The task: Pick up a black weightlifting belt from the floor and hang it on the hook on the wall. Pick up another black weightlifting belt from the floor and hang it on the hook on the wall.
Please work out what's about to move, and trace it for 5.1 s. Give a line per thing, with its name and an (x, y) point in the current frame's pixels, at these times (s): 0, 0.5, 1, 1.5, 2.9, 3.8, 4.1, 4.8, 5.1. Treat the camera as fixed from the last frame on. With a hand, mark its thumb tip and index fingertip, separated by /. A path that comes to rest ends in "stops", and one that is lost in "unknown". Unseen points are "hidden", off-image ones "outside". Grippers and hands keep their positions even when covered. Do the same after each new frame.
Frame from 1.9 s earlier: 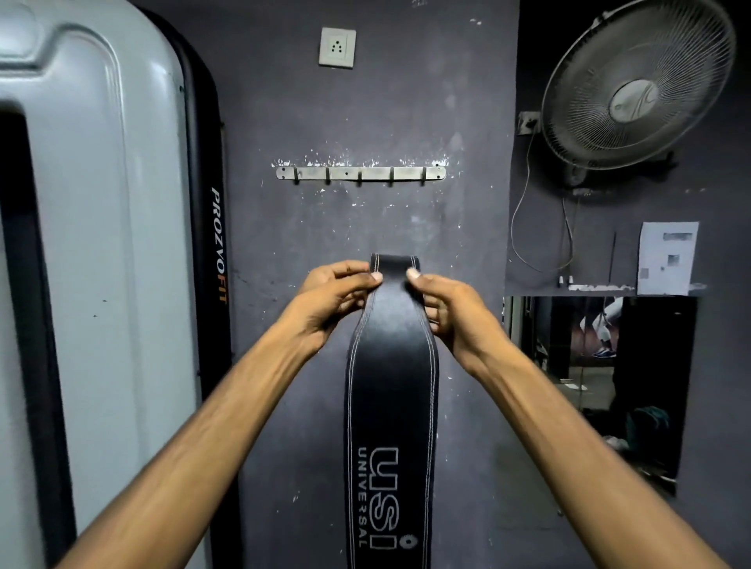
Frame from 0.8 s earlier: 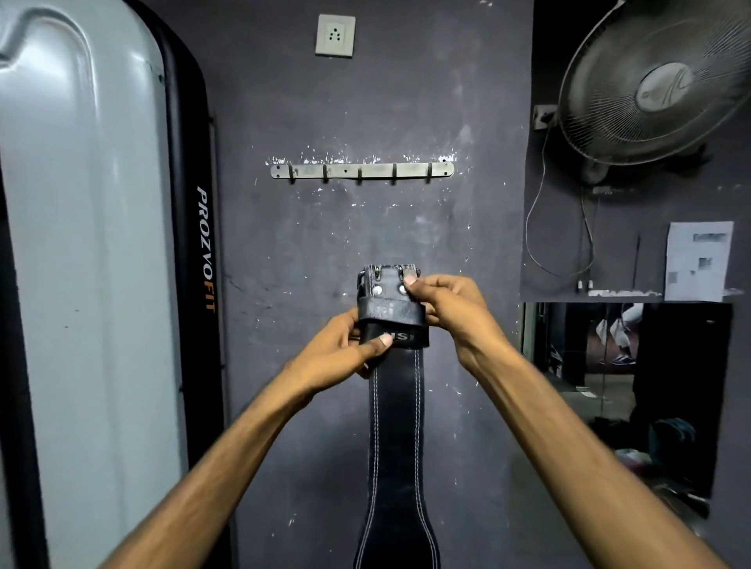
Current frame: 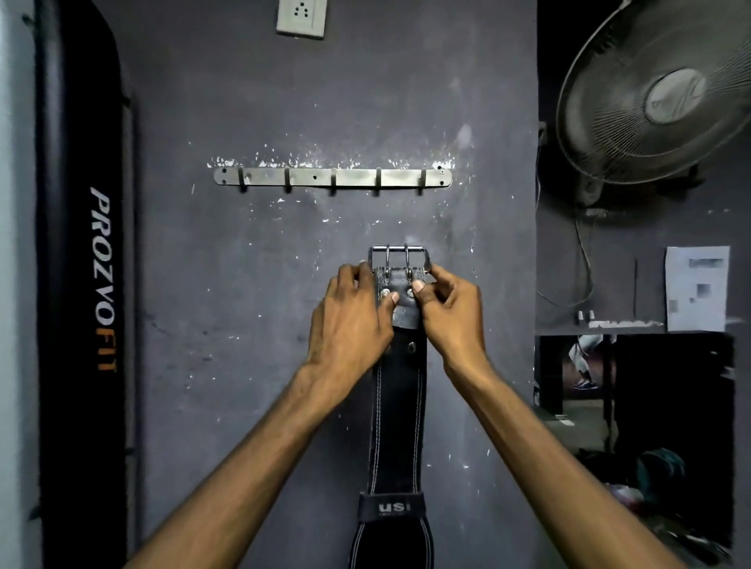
black USI weightlifting belt: (395, 469) (450, 329) (450, 337) (448, 271) stops
left hand: (391, 290)/(366, 265) (413, 193)/(395, 189) (416, 217)/(396, 195) (374, 304)/(366, 267) unknown
right hand: (414, 280)/(403, 264) (433, 189)/(432, 191) (437, 212)/(432, 203) (425, 267)/(434, 243) outside outside outside outside outside

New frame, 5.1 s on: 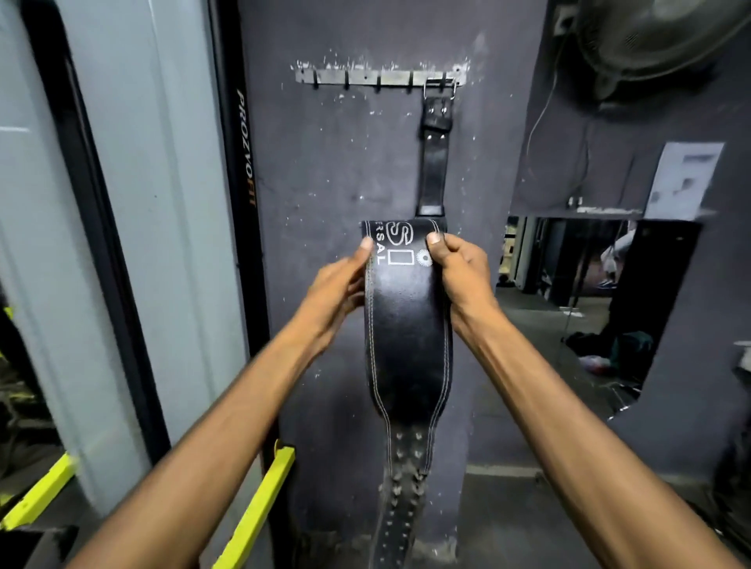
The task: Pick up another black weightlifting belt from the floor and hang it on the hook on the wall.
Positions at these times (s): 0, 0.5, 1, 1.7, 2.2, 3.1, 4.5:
black USI weightlifting belt: (406, 264) (424, 242) (417, 255) (430, 343) (446, 381) (417, 342) (412, 230)
left hand: (377, 246)/(390, 267) (424, 207)/(427, 210) (418, 214)/(417, 219) (456, 206)/(447, 212) (476, 197)/(467, 184) (420, 213)/(413, 214) (408, 81)/(394, 82)
right hand: (424, 236)/(412, 254) (428, 377)/(426, 352) (461, 189)/(462, 199) (478, 167)/(462, 174) (507, 151)/(522, 181) (435, 176)/(430, 187) (420, 97)/(421, 78)

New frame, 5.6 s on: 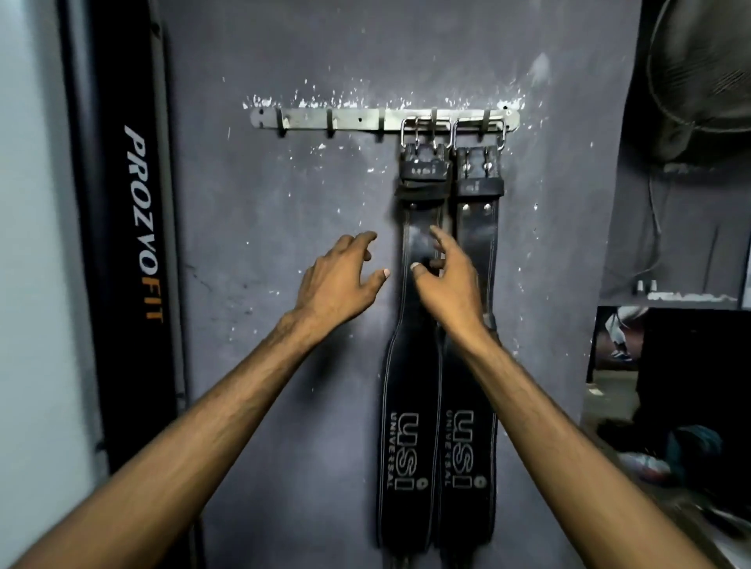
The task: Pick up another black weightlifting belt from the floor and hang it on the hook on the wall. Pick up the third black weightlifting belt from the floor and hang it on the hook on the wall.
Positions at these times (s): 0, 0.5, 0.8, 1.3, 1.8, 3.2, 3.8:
black weightlifting belt with red logo: hidden outside outside outside outside (392, 497) (427, 374)
left hand: (387, 270)/(374, 232) outside outside outside outside outside (385, 321)/(388, 311)
right hand: (413, 267)/(432, 228) outside outside outside outside (449, 457)/(469, 499) outside/(586, 470)

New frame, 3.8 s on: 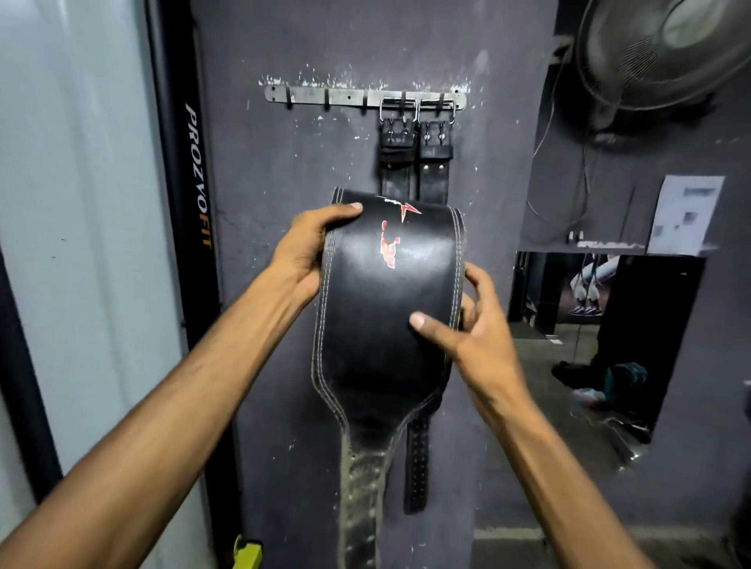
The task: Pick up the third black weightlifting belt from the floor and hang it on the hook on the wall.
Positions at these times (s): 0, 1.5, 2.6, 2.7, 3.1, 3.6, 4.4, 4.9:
black weightlifting belt with red logo: (390, 264) (387, 395) (345, 293) (331, 287) (316, 260) (350, 219) (339, 211) (382, 347)
left hand: (365, 214)/(367, 213) (362, 187)/(383, 224) (347, 182)/(355, 183) (345, 184)/(351, 182) (343, 182)/(325, 147) (360, 109)/(342, 87) (352, 169)/(347, 137) (334, 301)/(334, 274)
right hand: (412, 325)/(444, 275) (411, 214)/(408, 208) (363, 223)/(358, 215) (357, 222)/(359, 206) (354, 192)/(363, 178) (372, 116)/(385, 98) (365, 168)/(375, 132) (368, 277)/(368, 255)

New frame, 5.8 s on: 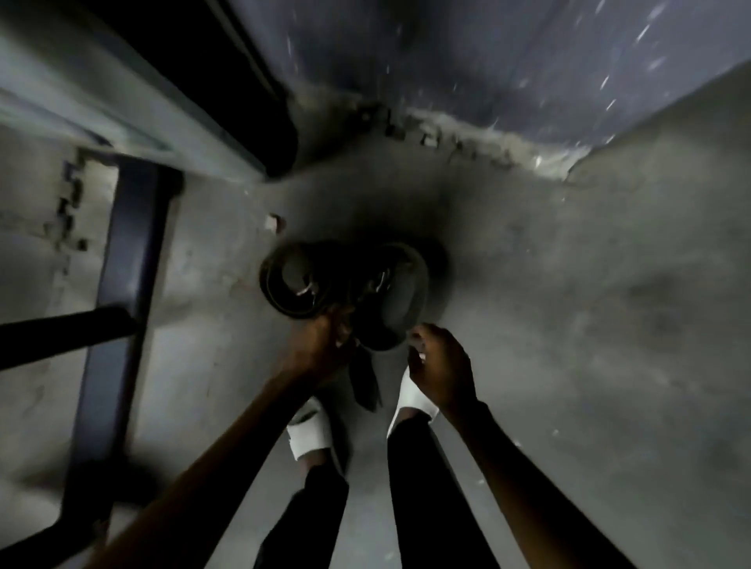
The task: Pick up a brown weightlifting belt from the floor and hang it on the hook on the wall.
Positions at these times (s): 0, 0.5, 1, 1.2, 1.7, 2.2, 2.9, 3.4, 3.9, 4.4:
brown weightlifting belt: (390, 296) (389, 307) (407, 422) hidden hidden hidden hidden hidden hidden hidden
left hand: (351, 341)/(349, 314) (350, 359)/(340, 346) (381, 429)/(376, 403) unknown
right hand: (413, 352)/(407, 335) (384, 344)/(384, 343) (451, 378)/(428, 356) unknown

